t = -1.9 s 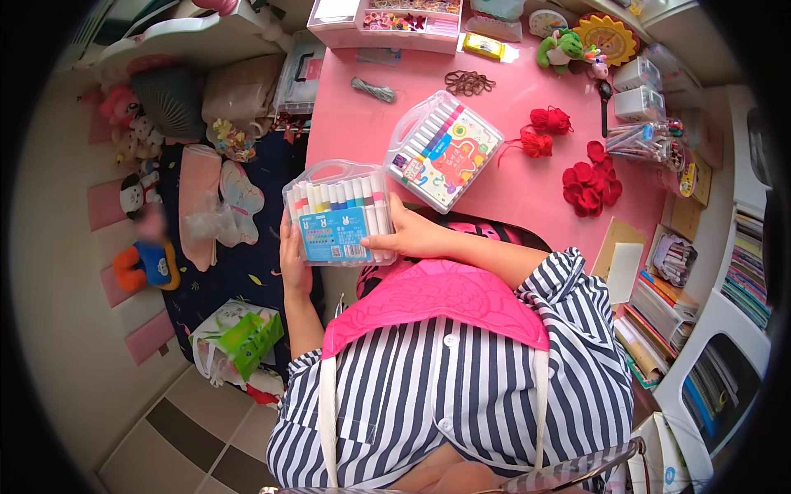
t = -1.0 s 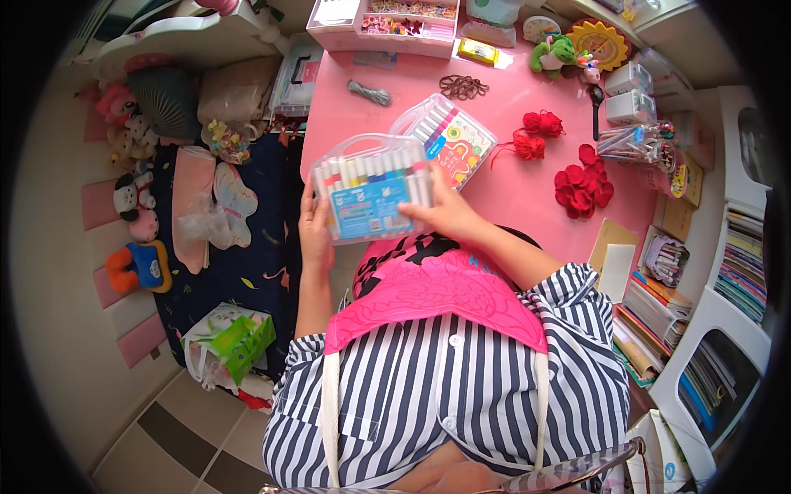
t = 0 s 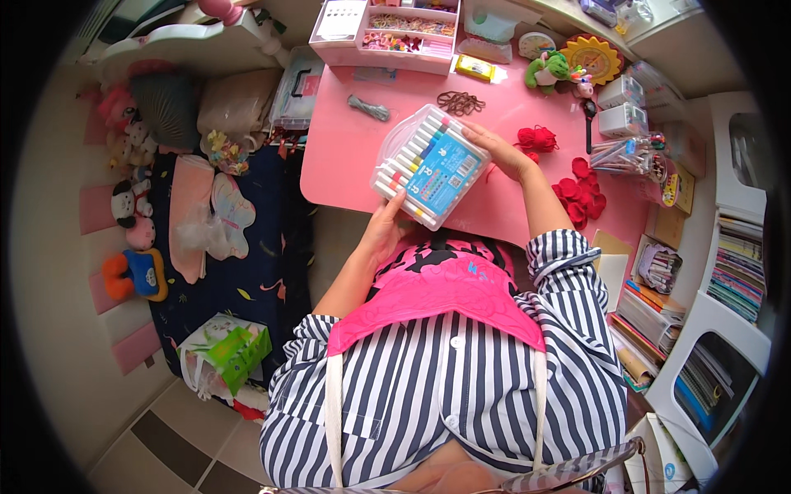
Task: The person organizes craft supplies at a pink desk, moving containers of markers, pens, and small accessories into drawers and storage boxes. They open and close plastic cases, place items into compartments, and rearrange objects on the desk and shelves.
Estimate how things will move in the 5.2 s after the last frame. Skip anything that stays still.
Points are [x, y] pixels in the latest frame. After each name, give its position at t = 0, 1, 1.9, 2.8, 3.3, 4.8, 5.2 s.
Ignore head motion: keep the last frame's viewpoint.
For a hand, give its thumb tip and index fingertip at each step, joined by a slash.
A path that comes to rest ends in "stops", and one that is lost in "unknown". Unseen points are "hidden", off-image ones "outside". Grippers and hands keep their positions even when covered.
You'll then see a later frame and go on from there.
clear marker case with blue label: [431, 167] [407, 181] stops
small marker case with white label: hidden hidden hidden [496, 138] [388, 158] [412, 186] [412, 186]
left hand: [405, 192]/[405, 184] [385, 172]/[354, 139] [454, 152]/[466, 132] [407, 182]/[396, 142] [370, 223]/[367, 206] [670, 332]/[703, 367] unknown
right hand: [462, 134]/[456, 124] [465, 187]/[465, 169] [661, 154]/[657, 138] [548, 115]/[530, 95] [404, 154]/[408, 123] [587, 156]/[586, 142] [594, 177]/[591, 163]

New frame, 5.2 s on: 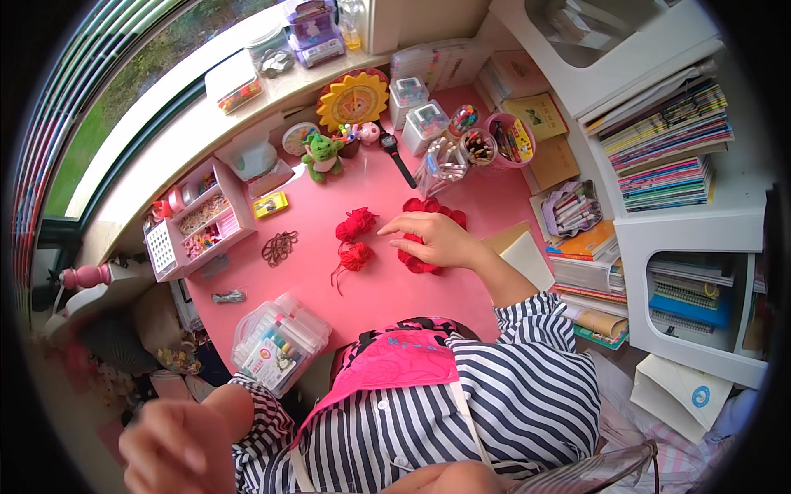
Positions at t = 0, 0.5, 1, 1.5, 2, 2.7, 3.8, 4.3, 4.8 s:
pink pot of crayons: [508, 140] [508, 140] [508, 140] [509, 153] [526, 193] stops
clear jar of colored pencils: [477, 148] [477, 148] [477, 148] [477, 148] [477, 148] [475, 139] [199, 207] [179, 93] [189, 83]
right hand: [396, 244]/[387, 232] [448, 211]/[444, 203] [522, 167]/[517, 163] [505, 183]/[505, 189] [520, 218]/[527, 214] [466, 156]/[489, 118] [314, 272]/[297, 210] [528, 150]/[528, 134] [489, 135]/[494, 96]

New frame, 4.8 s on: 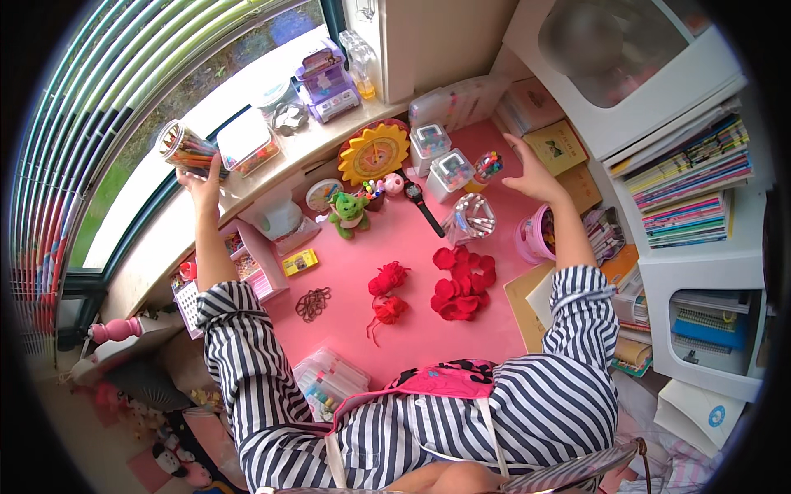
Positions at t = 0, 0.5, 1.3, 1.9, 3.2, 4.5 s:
yellow tube of markers: [486, 169] [517, 168] [179, 263] [181, 166] stops
left hand: [221, 155]/[182, 162] [275, 279]/[248, 254] [256, 373]/[216, 368] [279, 432]/[258, 427] [273, 415]/[257, 404] [356, 304]/[354, 288]
right hand: [505, 179]/[507, 135] [511, 167]/[525, 127] [196, 298]/[193, 274] [191, 189]/[199, 165] outside [446, 173]/[460, 133]

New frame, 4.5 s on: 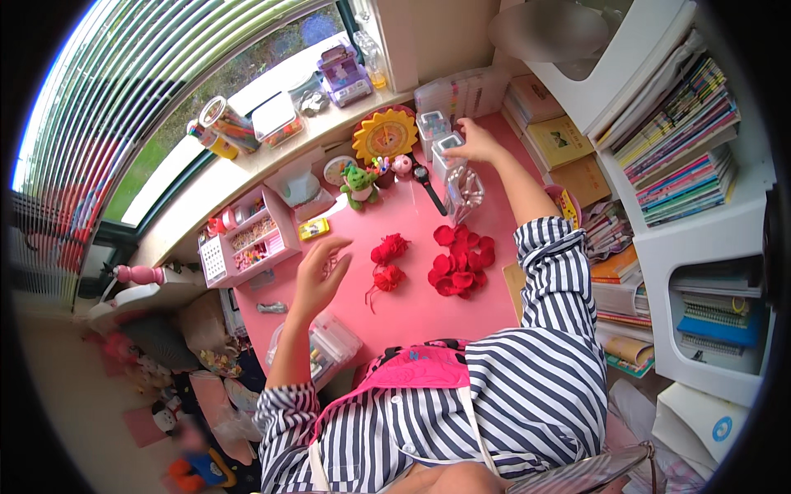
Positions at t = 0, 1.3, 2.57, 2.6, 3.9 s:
tall clear box of markers: [449, 154] [213, 246] [172, 208] [173, 207] [168, 199]
tall clear box of markers: [434, 131] [266, 191] [187, 189] [188, 188] [181, 184]
left hand: [347, 257]/[346, 242] [230, 248]/[201, 232] [189, 216]/[183, 209] [189, 216]/[184, 209] [213, 216]/[187, 220]
right hand: [444, 155]/[460, 121] [281, 193]/[270, 146] [212, 194]/[211, 172] [212, 194]/[211, 172] [222, 200]/[221, 179]

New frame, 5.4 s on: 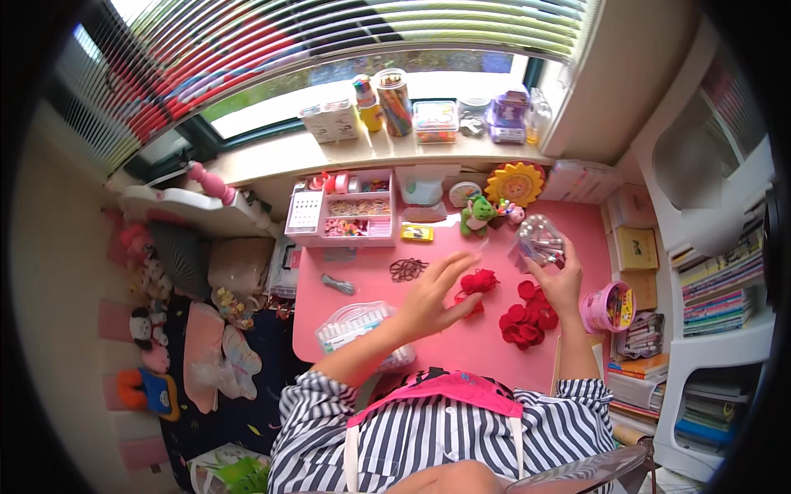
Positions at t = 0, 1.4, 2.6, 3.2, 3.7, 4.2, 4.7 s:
clear holder of pens: [540, 243] [290, 122] [300, 113] stops
large flat clear case of white markers: [582, 182] [582, 182] [582, 182] [573, 185] [592, 209] [461, 320] [326, 279]
left hand: [477, 303]/[477, 259] [314, 127]/[279, 129] [363, 237]/[367, 244] [435, 273]/[438, 289] [436, 288]/[441, 299] [398, 339]/[387, 311] [280, 327]/[292, 310]
right hand: [530, 259]/[552, 232] [456, 268]/[453, 254] [500, 300]/[495, 290] [591, 180]/[589, 163] [606, 207]/[606, 199] [474, 338]/[464, 323] [594, 331]/[595, 330]

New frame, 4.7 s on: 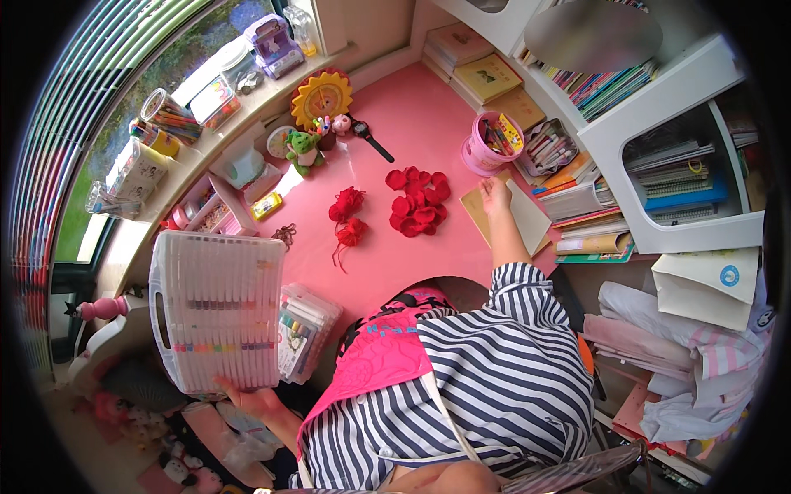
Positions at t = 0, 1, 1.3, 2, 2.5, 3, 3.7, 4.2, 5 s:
pink pot of crayons: [493, 142] [476, 135] [471, 132] [468, 132] [423, 89] [422, 67] [399, 78] stops
large flat clear case of white markers: [220, 311] [227, 254] [228, 258] [231, 255] [233, 255] [239, 251] [286, 328] [280, 330] [223, 407]
left hand: [216, 381]/[217, 358] [203, 319]/[211, 303] [203, 322]/[211, 307] [207, 319]/[215, 303] [207, 313]/[216, 300] [211, 310]/[219, 297] [241, 380]/[247, 355] [241, 381]/[242, 360] [225, 461]/[220, 447]
right hand: [490, 173]/[492, 171] [483, 168]/[484, 172] [477, 158]/[480, 157] [479, 156]/[482, 155] [433, 121]/[438, 120] [427, 97]/[432, 95] [315, 285]/[312, 282] [306, 285]/[309, 285] outside

